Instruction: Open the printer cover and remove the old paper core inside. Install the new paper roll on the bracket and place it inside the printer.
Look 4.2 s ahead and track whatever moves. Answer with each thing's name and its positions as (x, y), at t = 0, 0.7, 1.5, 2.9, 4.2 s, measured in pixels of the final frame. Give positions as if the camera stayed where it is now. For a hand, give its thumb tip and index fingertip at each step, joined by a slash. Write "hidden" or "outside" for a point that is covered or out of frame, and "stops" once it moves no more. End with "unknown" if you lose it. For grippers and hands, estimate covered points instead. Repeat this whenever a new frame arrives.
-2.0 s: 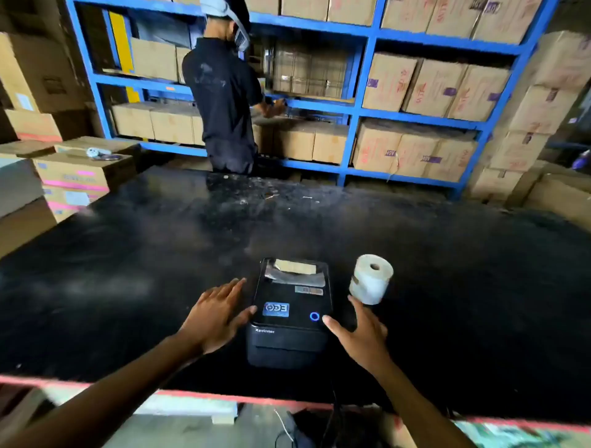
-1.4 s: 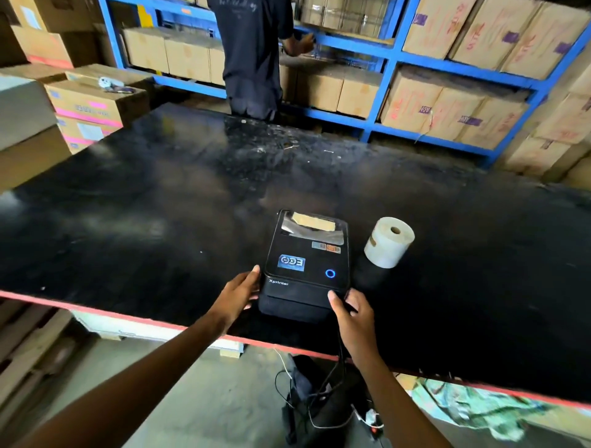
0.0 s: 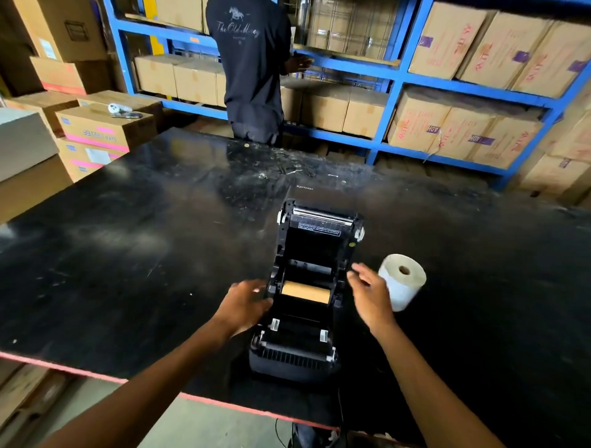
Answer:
white label paper roll: (402, 282) (402, 282) (402, 282) (402, 282) (447, 296)
brown cardboard core: (306, 292) (348, 286) (470, 356) (437, 357) (437, 357)
black roll spindle: (332, 297) (376, 292) (468, 361) (419, 373) (419, 373)
black spindle end plate: hidden (321, 277) (399, 328) (407, 326) hidden
left hand: (269, 299)/(267, 284) (323, 289)/(322, 269) (399, 332)/(399, 321) (402, 320)/(394, 318) (460, 281)/(449, 294)
right hand: (348, 274)/(351, 266) (370, 290)/(375, 283) (489, 357)/(491, 356) (454, 335)/(455, 337) (487, 294)/(482, 287)

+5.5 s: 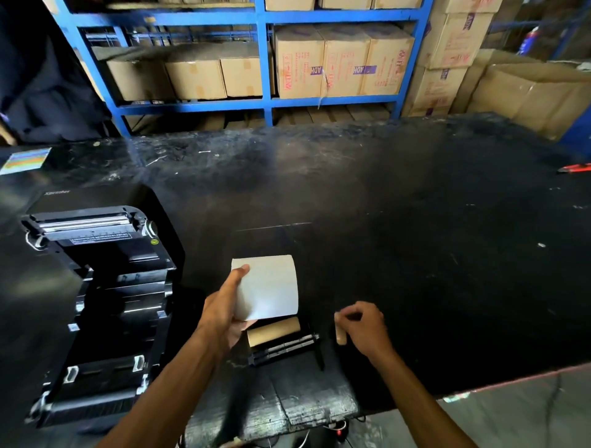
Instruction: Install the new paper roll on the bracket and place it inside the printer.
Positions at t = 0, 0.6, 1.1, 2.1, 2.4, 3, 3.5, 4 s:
white label paper roll: (265, 287) (257, 299) (237, 290) (254, 279) (253, 276) (266, 267) (264, 249) (299, 252)
black roll spindle: (284, 348) (285, 348) (318, 285) (289, 267) (288, 267) (251, 256) (223, 247) (265, 244)
left hand: (251, 268)/(251, 280) (239, 281)/(240, 288) (212, 275)/(221, 275) (230, 261)/(241, 263) (227, 257)/(237, 259) (240, 247)/(236, 250) (242, 230)/(235, 232) (264, 315)/(257, 297)
right hand: (335, 315)/(336, 319) (303, 333)/(318, 336) (346, 271)/(349, 275) (292, 275)/(288, 256) (285, 257)/(288, 236) (271, 245)/(285, 250) (271, 229)/(272, 234) (314, 231)/(306, 239)

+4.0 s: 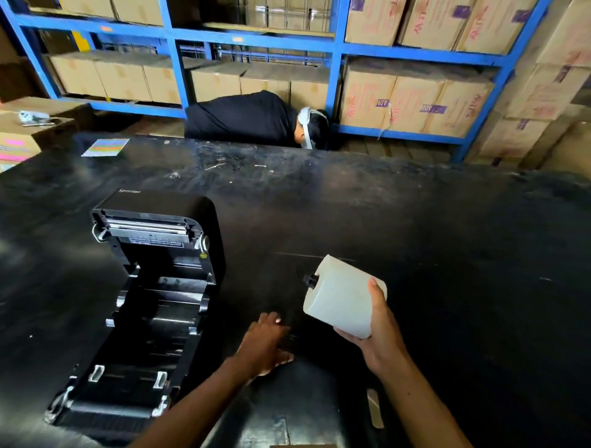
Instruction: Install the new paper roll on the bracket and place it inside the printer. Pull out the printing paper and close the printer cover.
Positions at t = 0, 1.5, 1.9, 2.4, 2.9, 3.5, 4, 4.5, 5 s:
white label paper roll: (344, 297) (306, 300) (279, 309) (170, 312) (124, 303) (143, 312) (142, 316) (146, 322) (140, 323)
black roll spindle: (311, 281) (262, 296) (234, 308) hidden hidden hidden hidden hidden hidden
black spindle end plate: hidden (267, 299) (239, 313) hidden hidden hidden hidden hidden hidden
left hand: (292, 354)/(287, 331) (264, 298)/(263, 282) (236, 313)/(235, 300) (134, 295)/(138, 311) (97, 300)/(114, 301) (117, 312)/(129, 300) (115, 321)/(127, 308) (118, 330)/(126, 319) (117, 335)/(92, 345)
right hand: (368, 280)/(355, 284) (323, 288)/(325, 274) (296, 295)/(300, 274) (182, 302)/(204, 271) (129, 299)/(163, 265) (144, 320)/(182, 286) (145, 326)/(182, 289) (149, 339)/(184, 303) (166, 342)/(167, 358)

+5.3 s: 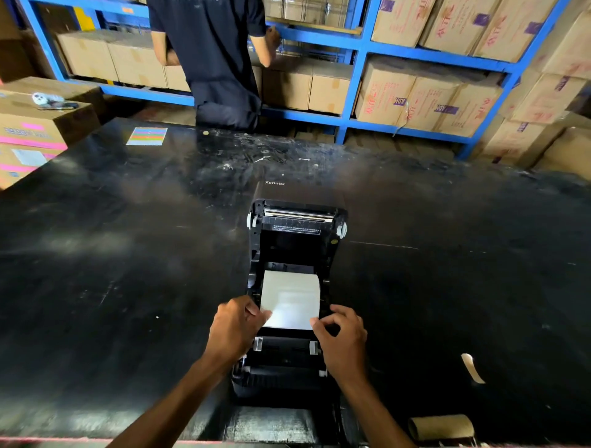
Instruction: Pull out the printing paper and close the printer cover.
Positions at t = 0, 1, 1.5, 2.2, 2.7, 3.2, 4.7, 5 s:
left hand: (271, 310)/(260, 321) (271, 315)/(263, 333) (266, 327)/(251, 346) (260, 332)/(255, 342) (258, 331)/(251, 341) (259, 329)/(253, 339) (263, 330)/(250, 346) (254, 329)/(256, 340)
right hand: (313, 319)/(318, 332) (312, 320)/(317, 329) (310, 332)/(309, 337) (306, 336)/(310, 348) (305, 335)/(307, 343) (305, 335)/(306, 342) (305, 328)/(305, 339) (312, 337)/(315, 338)

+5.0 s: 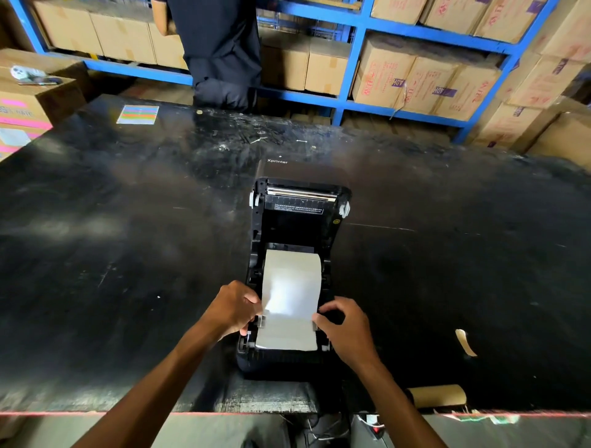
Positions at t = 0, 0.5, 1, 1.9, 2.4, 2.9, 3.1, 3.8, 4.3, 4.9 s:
black label printer cover: (299, 201) (299, 201) (299, 201) (299, 201) (295, 200) (293, 244) (293, 272) (293, 294) stops
white label paper roll: (292, 281) (292, 285) (298, 297) (298, 312) (297, 406) stops
left hand: (257, 307)/(259, 317) (259, 304)/(259, 302) (268, 356)/(273, 355) (244, 374)/(247, 387) (217, 333)/(241, 357) (217, 327)/(241, 358) (219, 319)/(243, 357) (247, 326)/(245, 351) stops
right hand: (314, 314)/(318, 315) (306, 339)/(306, 342) (311, 363)/(313, 370) (302, 421)/(311, 415) (311, 182)/(315, 161) (317, 259)/(325, 234) (310, 312)/(335, 258) (329, 332)/(324, 329) stops

